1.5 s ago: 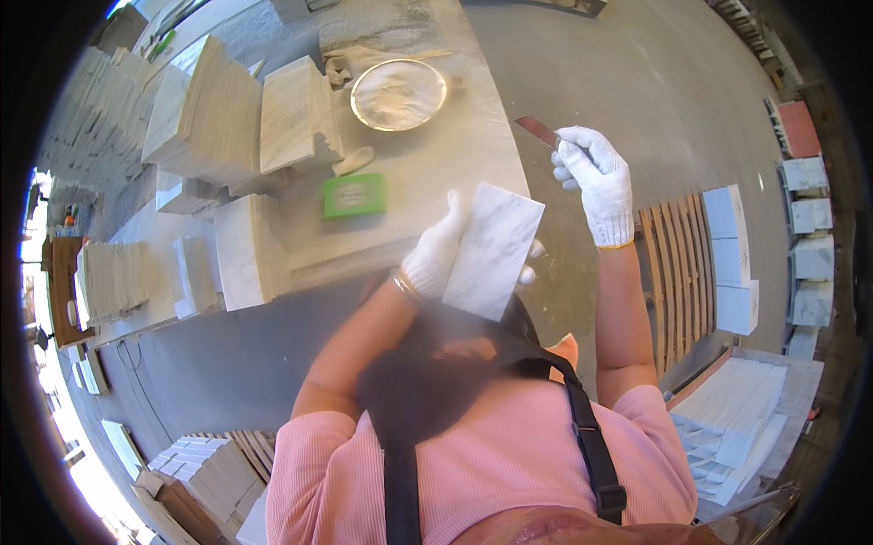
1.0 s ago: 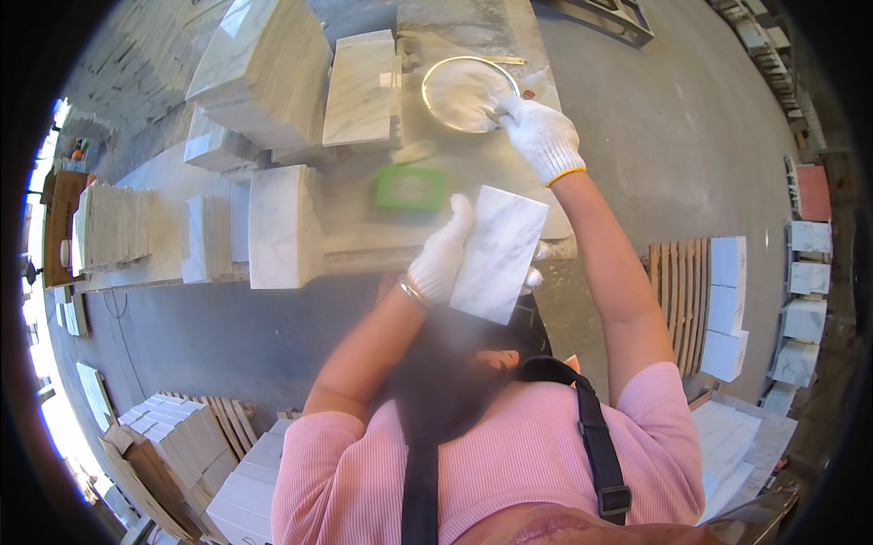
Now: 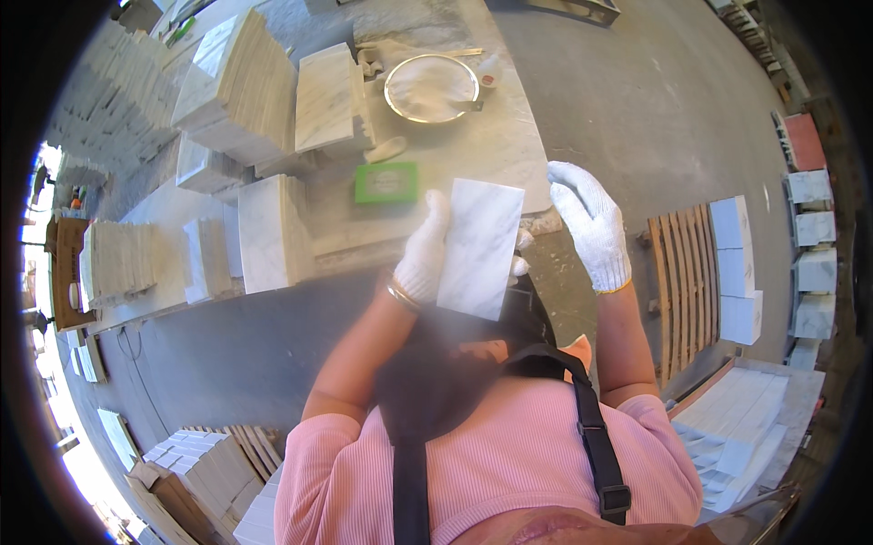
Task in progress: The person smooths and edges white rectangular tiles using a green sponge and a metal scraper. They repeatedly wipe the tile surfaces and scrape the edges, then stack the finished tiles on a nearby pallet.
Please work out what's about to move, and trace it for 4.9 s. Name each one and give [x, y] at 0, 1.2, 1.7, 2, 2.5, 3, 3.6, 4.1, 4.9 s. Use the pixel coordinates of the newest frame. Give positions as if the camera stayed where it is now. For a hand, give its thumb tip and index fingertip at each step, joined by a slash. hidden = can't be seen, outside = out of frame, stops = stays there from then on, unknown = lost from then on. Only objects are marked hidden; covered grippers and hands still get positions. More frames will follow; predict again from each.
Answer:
white marble tile: [480, 248] [466, 243] [457, 206] [460, 208] [467, 187] [279, 223] [259, 237] stops
white marble tile: [325, 98] [325, 98] [325, 98] [325, 98] [325, 98] [325, 98] [325, 98] [325, 98] [406, 197]
left hand: [430, 188]/[514, 200] [413, 188]/[484, 189] [395, 172]/[462, 163] [397, 174]/[463, 162] [433, 212]/[477, 207] [385, 259]/[406, 258] [408, 268]/[420, 267] [398, 250]/[411, 247] [355, 192]/[392, 172]
right hand: [554, 192]/[553, 167] [490, 192]/[503, 150] [512, 282]/[533, 217] [491, 263]/[511, 206] [506, 225]/[500, 225] [320, 236]/[324, 236] [294, 260]/[311, 258] [370, 133]/[383, 152] [445, 234]/[443, 253]

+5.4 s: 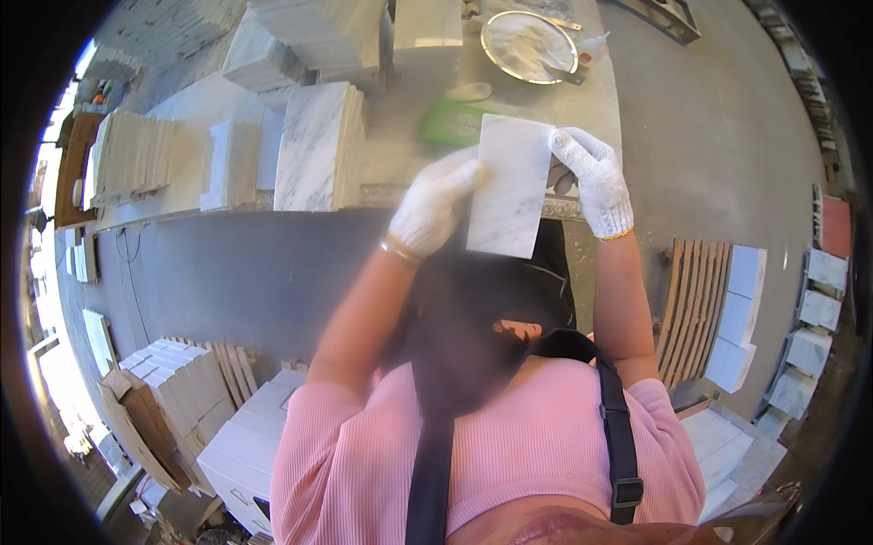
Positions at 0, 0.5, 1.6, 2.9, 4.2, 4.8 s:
white marble tile: [510, 185] [523, 201] [552, 232] [524, 235] [491, 186] [544, 176]
left hand: [478, 164]/[494, 150] [492, 180]/[506, 164] [504, 219]/[518, 212] [500, 206]/[513, 189] [445, 156]/[461, 145] [494, 197]/[489, 183]
right hand: [558, 135]/[542, 150] [551, 183]/[536, 174] [615, 229]/[592, 227] [573, 154]/[557, 162] [560, 203]/[527, 210] [582, 190]/[565, 168]

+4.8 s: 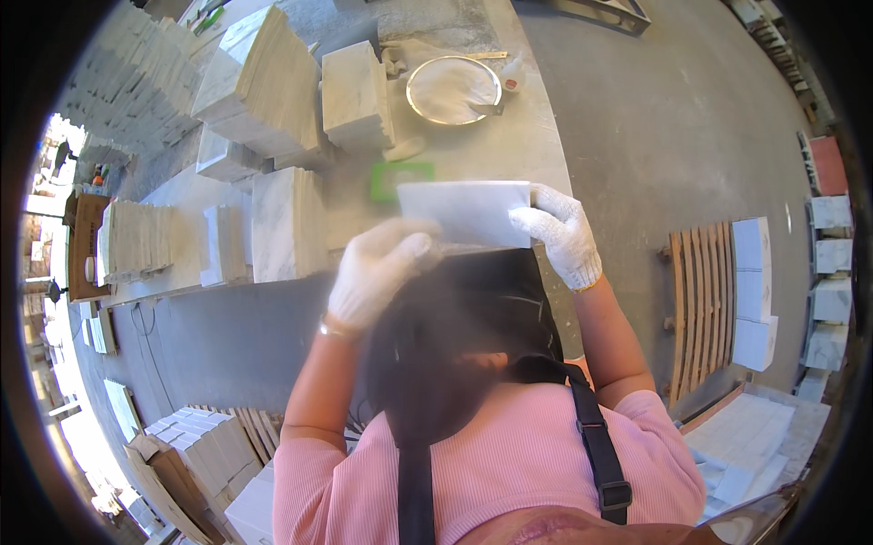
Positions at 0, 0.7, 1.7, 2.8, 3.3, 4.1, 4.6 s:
white marble tile: [467, 214] [460, 162] [460, 152] stops
metal scraper blade: [486, 109] [486, 109] [473, 91] [480, 87] [483, 97] [473, 90] [472, 84]
left hand: [429, 243]/[430, 230] [448, 150]/[448, 149] [450, 133]/[452, 136] [451, 135]/[451, 141] [450, 132]/[451, 138] [446, 128]/[448, 133] [445, 128]/[445, 133]
right hand: [516, 217]/[499, 199] [501, 108]/[508, 97] [494, 91]/[488, 87] [515, 90]/[508, 82] [516, 99]/[510, 93] [499, 91]/[491, 87] [505, 90]/[497, 82]

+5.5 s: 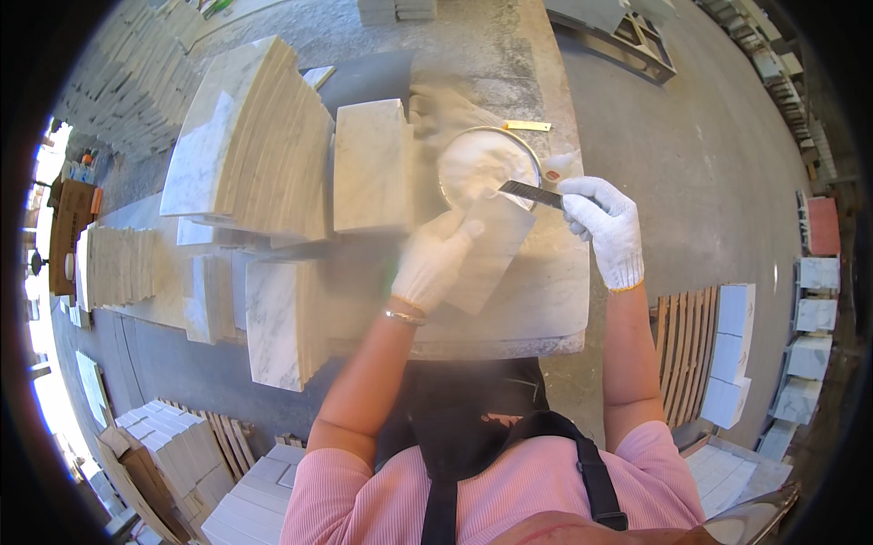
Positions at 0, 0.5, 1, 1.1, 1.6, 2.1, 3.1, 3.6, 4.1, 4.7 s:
small plastic glue bottle: [557, 168] [557, 168] [569, 169] [565, 180] [546, 199] [546, 198] [544, 197] [572, 178] [559, 167] [556, 170]
left hand: [475, 226]/[469, 211] [474, 229]/[470, 218] [480, 230]/[476, 230] [481, 229]/[474, 230] [481, 231]/[472, 230] [482, 230]/[474, 235] [483, 231]/[474, 228] [481, 228]/[473, 235] [480, 226]/[473, 218] [477, 223]/[472, 216]
right hand: [568, 199]/[561, 188] [568, 179]/[577, 170] [564, 183]/[560, 168] [558, 195]/[554, 170] [542, 210]/[535, 192] [539, 209]/[533, 194] [537, 208]/[532, 194] [570, 187]/[565, 167] [557, 176]/[561, 160] [531, 198]/[536, 187]

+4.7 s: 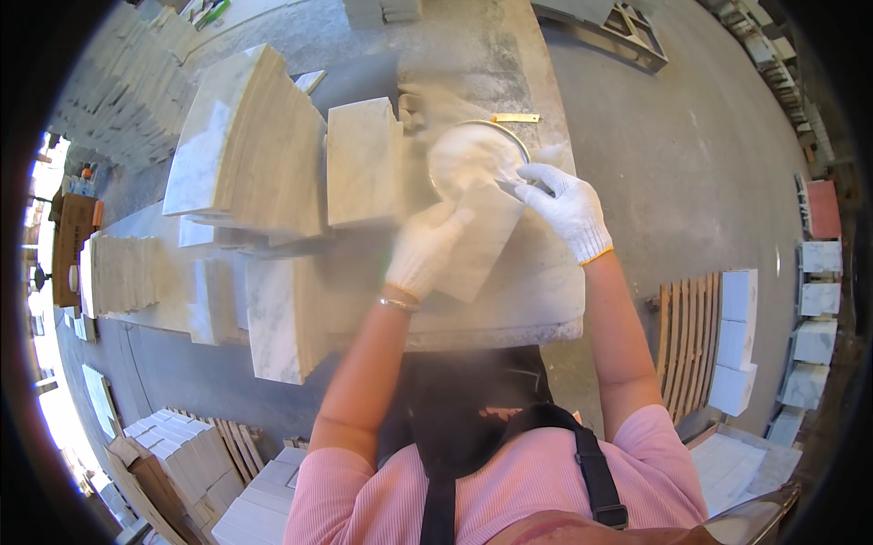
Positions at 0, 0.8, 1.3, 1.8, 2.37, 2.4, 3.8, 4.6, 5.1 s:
white marble tile: [479, 241] [479, 241] [479, 241] [474, 226] [522, 275] [525, 280] [547, 289] stops
metal scraper blade: [513, 188] [508, 169] [506, 165] [555, 204] [611, 300] [614, 305] [586, 310] [561, 327] [586, 314]
left hand: [469, 213]/[465, 208] [473, 215]/[466, 220] [469, 213]/[466, 218] [453, 195]/[469, 196] [526, 257]/[517, 248] [531, 262]/[522, 252] [559, 269]/[569, 241] stops
right hand: [522, 187]/[526, 177] [531, 168]/[525, 159] [536, 172]/[530, 158] [566, 220]/[571, 191] [607, 300]/[605, 291] [610, 304]/[607, 296] [586, 309]/[582, 294] [568, 330]/[564, 313] [588, 317]/[584, 302]

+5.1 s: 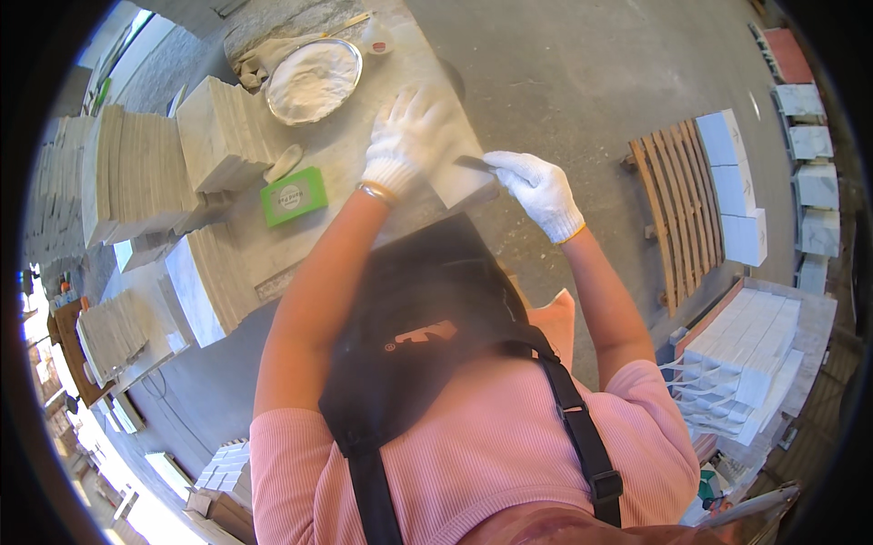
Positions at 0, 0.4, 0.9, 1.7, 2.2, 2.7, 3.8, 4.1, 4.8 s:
white marble tile: [445, 162] [443, 161] [445, 156] [441, 150] [455, 163] [424, 161] [409, 188] [409, 187] [425, 176]
metal scraper blade: [476, 165] [469, 172] [486, 178] [606, 187] [542, 203] [521, 199] [455, 171] [478, 153] [465, 176]
left hand: [447, 132]/[446, 105] [446, 132]/[446, 106] [447, 130]/[445, 101] [540, 245]/[538, 233] [446, 179]/[477, 137] [418, 159]/[429, 130] [403, 149]/[416, 137] [393, 160]/[411, 149] [433, 207]/[422, 160]
right hand: [504, 175]/[491, 160] [497, 181]/[487, 164] [501, 200]/[498, 175] [609, 214]/[609, 196] [550, 223]/[545, 216] [533, 213]/[526, 213] [482, 167]/[464, 157] [505, 160]/[490, 148] [484, 194]/[478, 171]

